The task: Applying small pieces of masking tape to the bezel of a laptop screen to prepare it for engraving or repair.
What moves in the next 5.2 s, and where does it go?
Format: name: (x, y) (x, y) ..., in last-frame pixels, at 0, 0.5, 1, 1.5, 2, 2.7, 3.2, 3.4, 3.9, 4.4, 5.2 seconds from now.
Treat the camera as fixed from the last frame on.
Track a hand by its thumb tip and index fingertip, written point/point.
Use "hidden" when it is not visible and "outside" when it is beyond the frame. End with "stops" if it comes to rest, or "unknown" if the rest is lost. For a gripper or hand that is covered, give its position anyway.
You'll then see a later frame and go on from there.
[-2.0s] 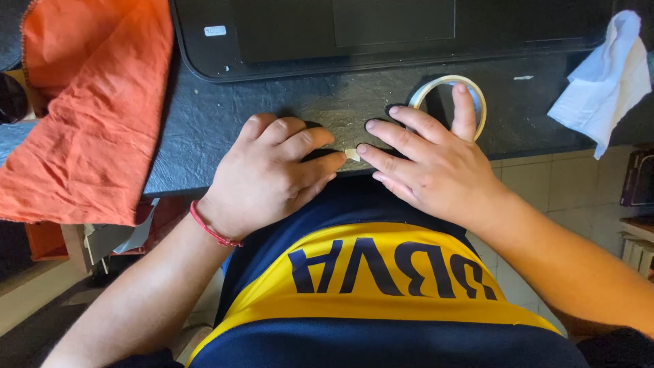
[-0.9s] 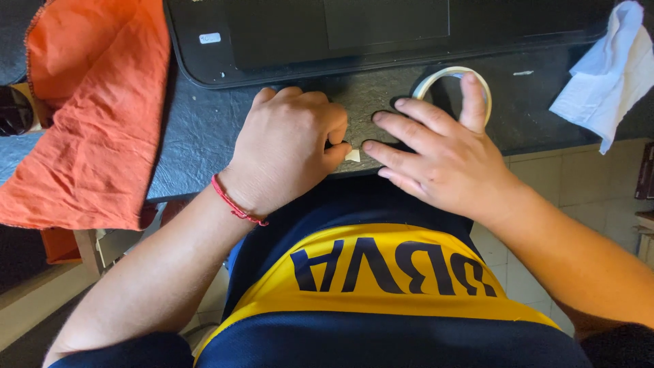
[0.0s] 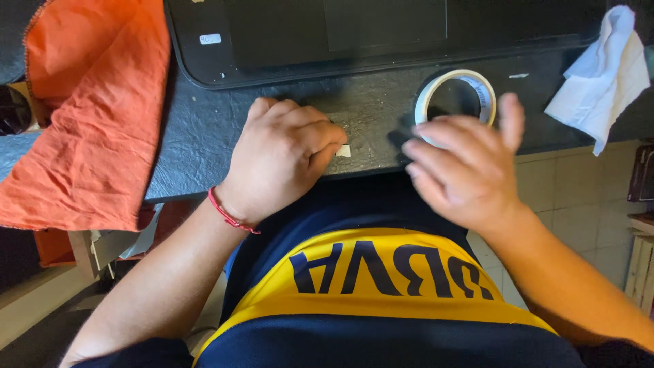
left hand: (336, 137)/(339, 145) (333, 138)/(327, 146) (335, 166)/(333, 162) (337, 176)/(337, 156) (336, 174)/(336, 159) (321, 175)/(327, 154) (335, 177)/(335, 149) (333, 161)/(334, 147) (332, 148)/(333, 147) (344, 150)/(340, 144) (344, 149)/(347, 134)
right hand: (405, 159)/(414, 148) (361, 174)/(356, 160) (361, 178)/(356, 159) (361, 179)/(355, 160) (365, 177)/(359, 163) (359, 179)/(355, 151) (361, 181)/(357, 153) (363, 182)/(363, 150) (362, 182)/(360, 153) (364, 180)/(361, 152) (368, 177)/(372, 142)

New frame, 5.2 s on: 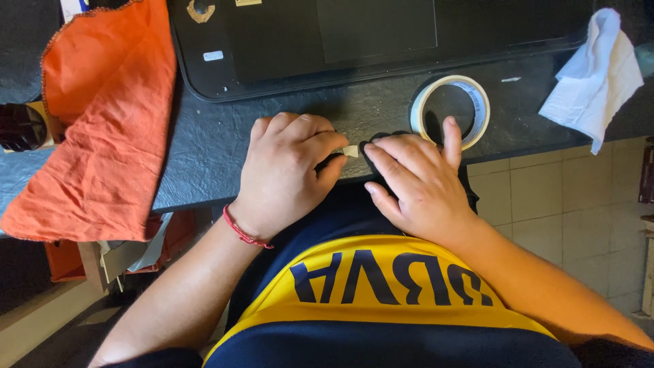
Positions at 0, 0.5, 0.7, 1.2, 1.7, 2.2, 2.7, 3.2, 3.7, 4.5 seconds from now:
roll of masking tape: (451, 113) (450, 115) (417, 152) (420, 166) (453, 170) (449, 182) (478, 117) (481, 111) stops
small rectangular piece of masking tape: hidden hidden hidden hidden hidden (418, 169) (392, 168) (387, 161) (391, 177) (380, 167)
left hand: (342, 155)/(345, 141) (343, 157)/(347, 147) (393, 183)/(385, 134) (393, 177)/(389, 177) (400, 184)/(388, 133) (413, 187)/(410, 174) (315, 176)/(406, 156) (315, 199)/(395, 143) (362, 220)/(349, 125) (368, 186)/(379, 168)
right hand: (367, 183)/(370, 148) (425, 154)/(439, 146) (425, 191)/(427, 187) (412, 202)/(408, 172) (422, 176)/(418, 175) (418, 180)/(416, 181) (437, 131)/(457, 101) (405, 175)/(399, 154) (392, 184)/(396, 187) (385, 164)/(388, 168)

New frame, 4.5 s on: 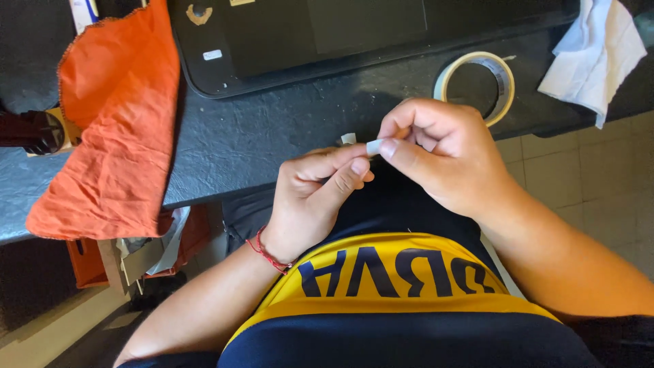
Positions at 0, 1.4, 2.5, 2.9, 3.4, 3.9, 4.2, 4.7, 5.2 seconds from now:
small rectangular piece of masking tape: (374, 147) (390, 78) (396, 57) (361, 61) (344, 64) (372, 90) (360, 124) (411, 57) (424, 167)
narrow strip of masking tape: hidden (356, 130) (377, 129) (352, 139) (346, 140) (377, 153) (401, 177) (421, 187) (438, 195)
left hand: (363, 167)/(374, 149) (340, 137)/(352, 131) (335, 154)/(342, 142) (343, 163)/(345, 144) (342, 160)/(343, 145) (340, 162)/(343, 144) (345, 152)/(341, 148) (347, 152)/(347, 143) (347, 148)/(346, 140)
right hand: (378, 144)/(382, 148) (412, 84)/(394, 79) (384, 128)/(398, 65) (364, 136)/(363, 63) (355, 136)/(345, 65) (380, 143)/(374, 95) (384, 158)/(365, 128) (430, 136)/(417, 60) (432, 162)/(426, 168)

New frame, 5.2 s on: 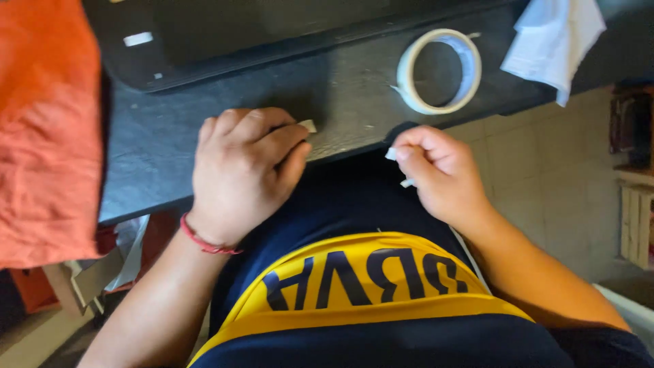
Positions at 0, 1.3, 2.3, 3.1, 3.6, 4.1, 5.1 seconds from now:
small angular piece of masking tape: (308, 127) (308, 127) (289, 125) (233, 94) (263, 157) (261, 132) (261, 132)
small rectangular piece of masking tape: (392, 154) (404, 104) (344, 100) (245, 39) (279, 126) (319, 99) (381, 83)
narrow strip of masking tape: (408, 183) (340, 111) (296, 87) (225, 35) (250, 125) (280, 114) (320, 118)
left hand: (307, 140)/(305, 131) (301, 171)/(299, 152) (248, 158)/(246, 140) (231, 138)/(208, 96) (248, 170)/(247, 151) (259, 172)/(254, 147) (225, 137)/(230, 132)
right hand: (400, 149)/(394, 155) (353, 175)/(400, 106) (319, 158)/(328, 105) (265, 134)/(245, 55) (294, 165)/(269, 139) (315, 165)/(314, 111) (344, 159)/(382, 93)

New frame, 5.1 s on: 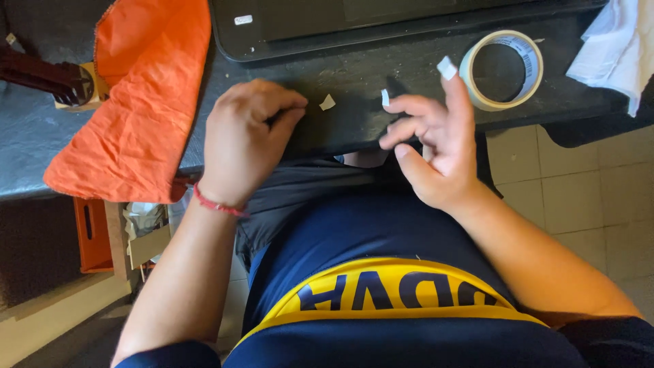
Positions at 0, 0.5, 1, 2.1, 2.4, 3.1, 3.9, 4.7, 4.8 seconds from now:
small rectangular piece of masking tape: (447, 67) (444, 128) (423, 146) (424, 173) (421, 173) (401, 145) (421, 150) (405, 143) (407, 142)
narrow strip of masking tape: (385, 97) (403, 142) (389, 166) (386, 137) hidden hidden (383, 140) stops
left hand: (299, 107)/(304, 104) (345, 162)/(345, 156) (327, 154)/(324, 133) (369, 148)/(382, 134) (361, 153)/(381, 135) (372, 156)/(391, 140) (398, 172)/(400, 173) (371, 161)/(401, 129) (368, 161)/(402, 130)
right hand: (401, 142)/(447, 74) (420, 196)/(445, 131) (413, 201)/(424, 147) (438, 179)/(424, 174) (434, 177)/(423, 173) (425, 170)/(402, 148) (440, 161)/(430, 149) (402, 220)/(410, 148) (402, 220)/(411, 147)

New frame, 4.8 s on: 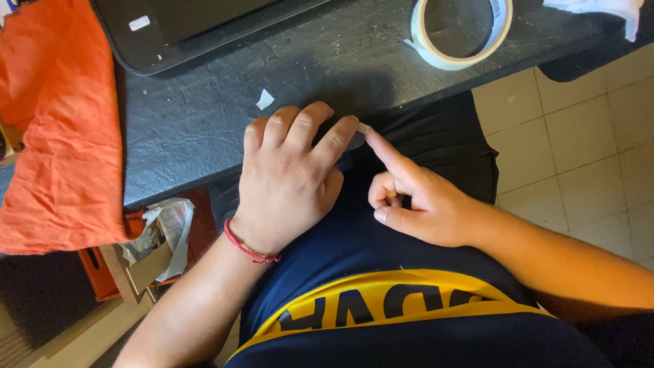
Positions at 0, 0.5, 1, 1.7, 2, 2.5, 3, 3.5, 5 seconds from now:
roll of masking tape: (462, 22) (462, 22) (415, 67) (398, 119) (392, 112) (445, 61) (471, 9) (454, 17) (454, 17)
small square piece of masking tape: hidden hidden hidden (347, 145) (347, 146) (348, 149) (333, 146) (326, 156) (313, 108)
left hand: (323, 159)/(351, 118) (324, 155)/(350, 113) (335, 145)/(332, 110) (334, 157)/(328, 156) (351, 160)/(321, 172) (342, 159)/(343, 155) (309, 204)/(344, 143) (302, 209)/(343, 151) (258, 104)/(257, 101)
right hand: (377, 214)/(370, 131) (402, 185)/(395, 123) (418, 108)/(428, 105) (381, 108)/(388, 153) (378, 115)/(389, 160) (425, 48)/(429, 39) (427, 54)/(438, 42) (333, 143)/(340, 153) (346, 99)/(320, 110)

